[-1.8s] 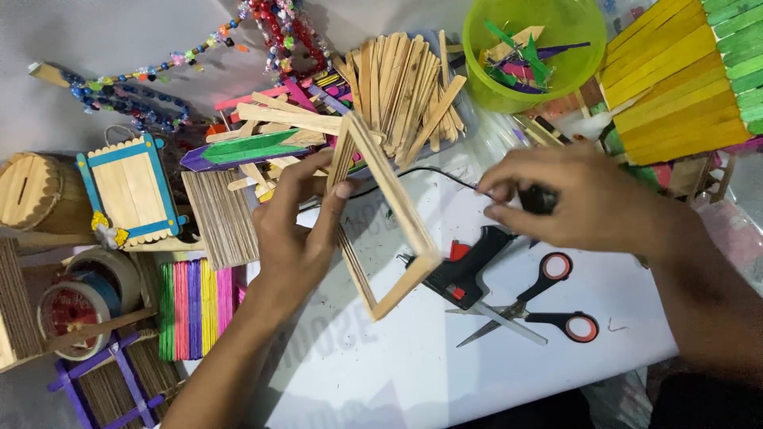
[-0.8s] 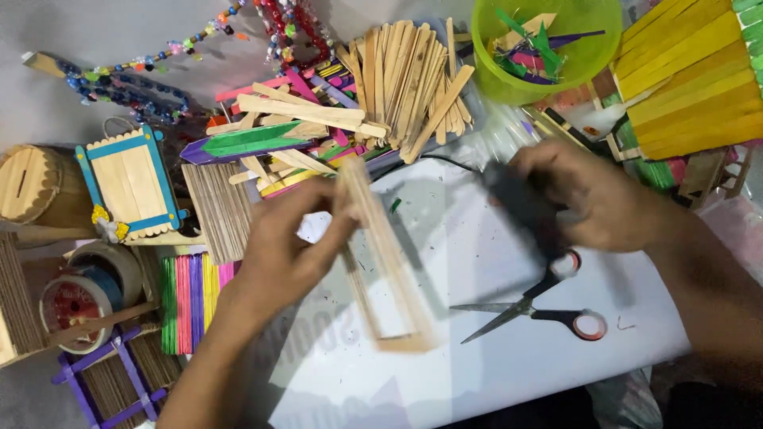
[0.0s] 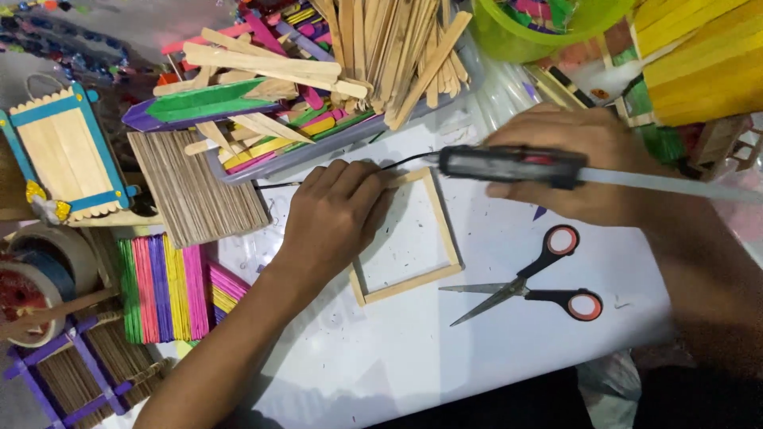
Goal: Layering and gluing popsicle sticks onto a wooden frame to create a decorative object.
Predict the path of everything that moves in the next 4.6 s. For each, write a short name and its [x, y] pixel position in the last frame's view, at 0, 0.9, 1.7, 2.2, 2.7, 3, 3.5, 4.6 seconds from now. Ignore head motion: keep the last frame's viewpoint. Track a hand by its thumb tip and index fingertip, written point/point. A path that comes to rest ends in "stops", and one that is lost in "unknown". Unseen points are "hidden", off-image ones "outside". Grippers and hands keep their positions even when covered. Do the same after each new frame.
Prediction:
square popsicle-stick frame: [399, 236] [401, 229] [403, 250] stops
black hot glue gun: [513, 164] [501, 148] [494, 170] [484, 169] [482, 163] stops
left hand: [389, 185]/[380, 183] [393, 182]/[390, 172] [399, 196]/[395, 185] [411, 202]/[413, 183] [399, 204]/[406, 190] stops
right hand: [488, 197]/[482, 156] [488, 172]/[489, 141] [488, 202]/[491, 161] [471, 195]/[486, 176] [471, 186]/[487, 171] [469, 185]/[487, 173] [468, 186]/[480, 164] [465, 188]/[482, 157]

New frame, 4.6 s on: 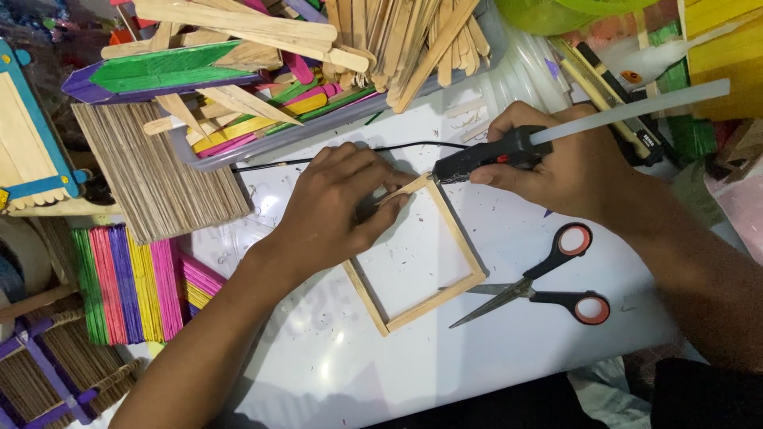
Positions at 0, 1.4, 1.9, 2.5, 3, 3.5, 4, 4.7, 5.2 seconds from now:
black hot glue gun: [494, 155] [494, 153] [493, 151] [493, 155] [492, 157] [491, 158] [493, 159] [541, 137] [521, 155]
right hand: [476, 181]/[497, 145] [479, 180]/[502, 144] [480, 179]/[500, 143] [476, 182]/[495, 143] [476, 187]/[490, 142] [475, 189]/[486, 142] [476, 192]/[488, 144] [549, 161]/[525, 153] [515, 176]/[513, 149]

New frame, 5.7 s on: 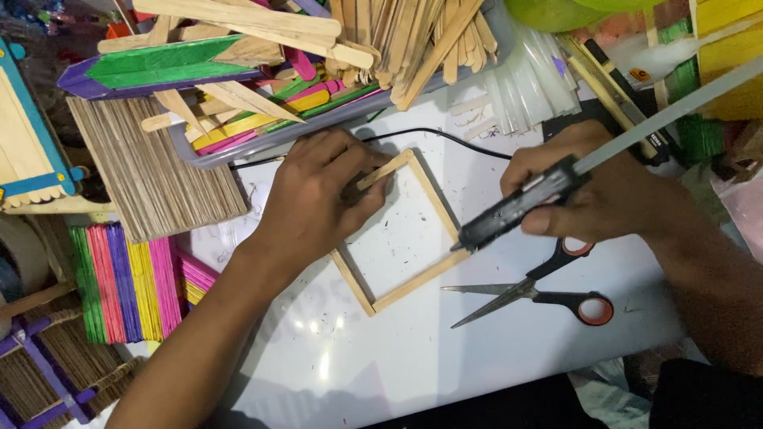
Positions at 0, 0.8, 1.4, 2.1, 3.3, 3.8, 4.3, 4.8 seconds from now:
black hot glue gun: [522, 205] [514, 218] stops
right hand: [519, 226]/[509, 209] [498, 247]/[515, 225] [494, 254]/[503, 218] [490, 250]/[520, 221] [489, 251]/[533, 218] stops

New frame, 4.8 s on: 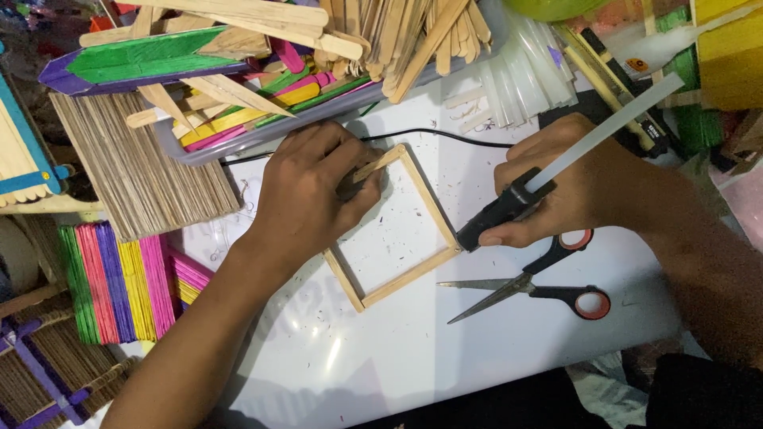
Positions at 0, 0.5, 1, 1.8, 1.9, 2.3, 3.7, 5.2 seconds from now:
square popsicle-stick frame: [384, 226] [384, 227] [384, 227] [383, 227] [384, 227] [384, 227] [377, 269] [433, 235]
black hot glue gun: [504, 211] [505, 211] [505, 211] [504, 208] [509, 207] [508, 207] [443, 247] [443, 247]
left hand: [377, 170]/[369, 159] [375, 170]/[364, 162] [378, 171]/[369, 159] [376, 169]/[370, 157] [376, 169]/[373, 158] [377, 170]/[371, 158] [350, 184]/[340, 158] [368, 224]/[392, 166]
right hand: [482, 244]/[525, 209] [483, 245]/[530, 212] [485, 242]/[514, 213] [485, 239]/[525, 210] [491, 237]/[520, 210] [489, 240]/[523, 208] [509, 294]/[480, 232] [736, 167]/outside

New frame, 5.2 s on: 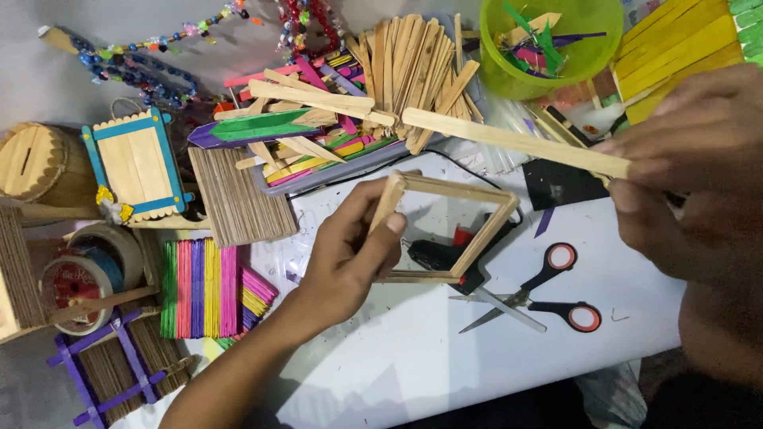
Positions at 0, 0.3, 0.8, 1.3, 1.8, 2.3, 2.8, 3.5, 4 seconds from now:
square popsicle-stick frame: [439, 229] [427, 220] [419, 217] [418, 223] stops
plain wooden popsicle stick: [517, 143] [513, 150] [440, 174] [427, 175] [421, 174] [418, 177] stops
left hand: [397, 218]/[412, 187] [374, 203]/[396, 195] [366, 199]/[376, 153] [364, 193]/[373, 205] [362, 193]/[379, 161] [350, 190]/[376, 169] [342, 186]/[371, 169] stops
right hand: [624, 182]/[626, 154] [637, 170]/[633, 158] [512, 182]/[525, 168] [489, 183]/[489, 167] [485, 188]/[485, 173] [481, 188]/[481, 176] [483, 197]/[485, 177] [482, 197]/[494, 181] [485, 188]/[493, 177]

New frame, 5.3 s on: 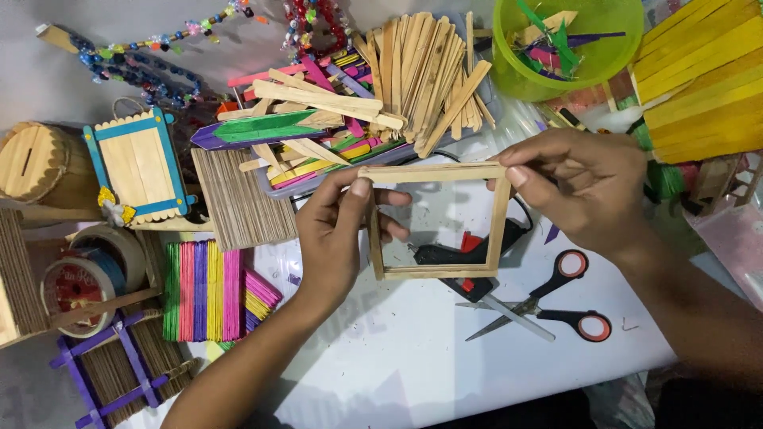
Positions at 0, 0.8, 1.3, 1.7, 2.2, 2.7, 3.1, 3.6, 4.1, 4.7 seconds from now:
square popsicle-stick frame: [435, 223] [439, 249] [430, 262] [430, 261] [464, 216] [466, 221] [466, 224] [441, 216] [442, 223] [441, 223]
plain wooden popsicle stick: [434, 175] [428, 207] [428, 218] [428, 216] [455, 176] [456, 179] [456, 180] [439, 170] [440, 175] [439, 176]
left hand: [363, 185]/[379, 180] [423, 216]/[414, 195] [429, 225]/[420, 212] [427, 221]/[420, 209] [405, 213]/[388, 167] [387, 198]/[399, 182] [388, 198]/[400, 179] [373, 182]/[377, 166] [374, 191]/[375, 176] [368, 185]/[390, 164]
right hand: [514, 169]/[506, 157] [479, 200]/[476, 184] [463, 211]/[457, 197] [464, 211]/[451, 204] [526, 158]/[513, 153] [523, 161]/[513, 157] [518, 163]/[513, 164] [508, 164]/[499, 165] [510, 170]/[502, 167] [505, 173]/[500, 171]

